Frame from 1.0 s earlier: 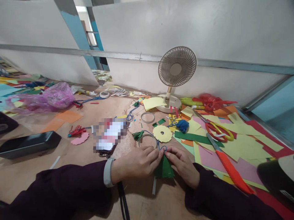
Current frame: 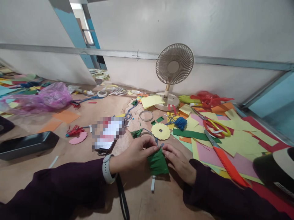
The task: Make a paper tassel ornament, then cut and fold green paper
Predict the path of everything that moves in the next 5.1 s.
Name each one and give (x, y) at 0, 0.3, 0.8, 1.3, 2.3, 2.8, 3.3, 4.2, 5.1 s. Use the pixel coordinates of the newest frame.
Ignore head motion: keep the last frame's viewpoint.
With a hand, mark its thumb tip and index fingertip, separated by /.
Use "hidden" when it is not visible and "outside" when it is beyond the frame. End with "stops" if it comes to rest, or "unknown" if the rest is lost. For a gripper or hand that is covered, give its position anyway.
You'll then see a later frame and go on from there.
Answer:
green fringed paper tassel: (158, 163) (158, 162) (159, 165) (157, 165) (157, 168) (157, 170) (158, 167) (161, 167) (159, 164)
left hand: (159, 148)/(156, 150) (158, 147)/(154, 150) (159, 150)/(156, 152) (159, 143)/(156, 150) (161, 149)/(152, 156) (162, 151)/(154, 158) (161, 151)/(157, 153) (154, 160)/(159, 155) (158, 153)/(158, 155)

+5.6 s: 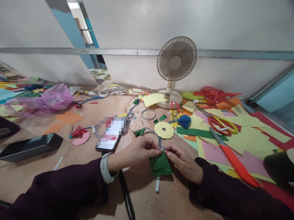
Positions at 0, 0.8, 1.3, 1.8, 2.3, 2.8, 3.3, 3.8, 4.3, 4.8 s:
green fringed paper tassel: (161, 164) (164, 166) (166, 167) (169, 169) (165, 168) (162, 160) (162, 158) (162, 160) (163, 161) (164, 164)
left hand: (161, 153)/(159, 155) (160, 155)/(166, 155) (159, 160)/(164, 157) (161, 165)/(167, 160) (167, 153)/(163, 159) (163, 146)/(159, 151) (162, 146)/(159, 150) (160, 147)/(158, 151) (160, 149)/(158, 152) (160, 151)/(159, 153)

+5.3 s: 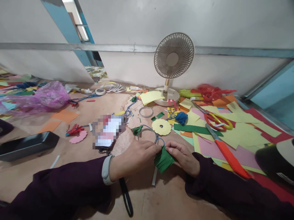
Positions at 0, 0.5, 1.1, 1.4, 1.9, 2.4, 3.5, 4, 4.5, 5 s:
left hand: (154, 152)/(159, 152) (160, 155)/(163, 154) (163, 154)/(163, 155) (164, 153)/(161, 155) (165, 150)/(160, 153) (158, 152)/(158, 155) (156, 164)/(160, 155) (157, 164)/(161, 157) (158, 156)/(159, 155) (161, 152)/(158, 154)
right hand: (165, 148)/(165, 153) (165, 150)/(164, 155) (165, 153)/(166, 158) (165, 151)/(165, 157) (165, 150)/(165, 155) (163, 149)/(163, 155) (162, 152)/(162, 157) (161, 154)/(162, 160) (163, 151)/(161, 155) (163, 149)/(163, 154)

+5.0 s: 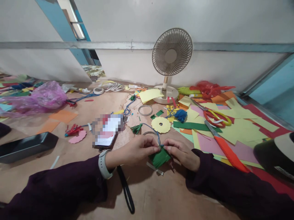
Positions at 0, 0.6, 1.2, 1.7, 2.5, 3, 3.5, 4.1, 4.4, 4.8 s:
left hand: (161, 150)/(158, 152) (159, 144)/(156, 148) (159, 145)/(160, 149) (157, 150)/(159, 154) (162, 158)/(164, 154) (162, 144)/(160, 150) (163, 147)/(162, 150) (160, 150)/(164, 151) (158, 151)/(161, 153) (158, 152)/(163, 151)

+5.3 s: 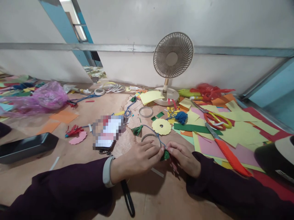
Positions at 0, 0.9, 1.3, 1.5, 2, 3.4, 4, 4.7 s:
green fringed paper tassel: (166, 155) (163, 149) (158, 151) (158, 152) (156, 151) (160, 155) (161, 164) (168, 179)
ring ornament with blue string and yellow paper flower: (155, 131) (156, 132) (155, 131) (156, 131) (156, 131) (156, 130) (158, 135) (158, 138)
left hand: (158, 157)/(166, 153) (160, 154)/(164, 153) (158, 142)/(160, 145) (159, 144)/(160, 147) (158, 143)/(159, 146) (162, 146)/(163, 152) (161, 154)/(164, 148) (162, 166)/(161, 159)
right hand: (165, 146)/(167, 154) (166, 144)/(167, 155) (165, 147)/(163, 151) (162, 149)/(163, 151) (159, 148)/(159, 150) (164, 149)/(164, 153) (166, 157)/(167, 161) (169, 168)/(167, 166)

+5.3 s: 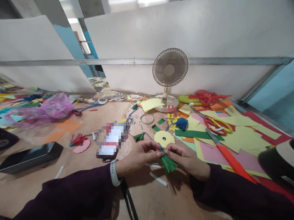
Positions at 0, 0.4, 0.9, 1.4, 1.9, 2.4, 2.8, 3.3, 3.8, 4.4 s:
green fringed paper tassel: (168, 163) (167, 161) (168, 149) (165, 147) (163, 151) (162, 150) (164, 151) (163, 152) (163, 151) (167, 149)
left hand: (163, 155)/(160, 151) (163, 154)/(160, 150) (162, 150)/(158, 143) (168, 159)/(169, 152) (166, 155)/(163, 160) (165, 152)/(162, 157) (163, 151)/(160, 159) (161, 151)/(160, 160) (164, 153)/(164, 159) (164, 151)/(162, 159)
right hand: (166, 152)/(166, 158) (166, 153)/(166, 156) (170, 146)/(169, 149) (171, 154)/(166, 152) (168, 161)/(164, 159) (169, 156)/(164, 154) (170, 158)/(164, 156) (171, 156)/(165, 155) (168, 153)/(166, 156) (172, 153)/(166, 144)

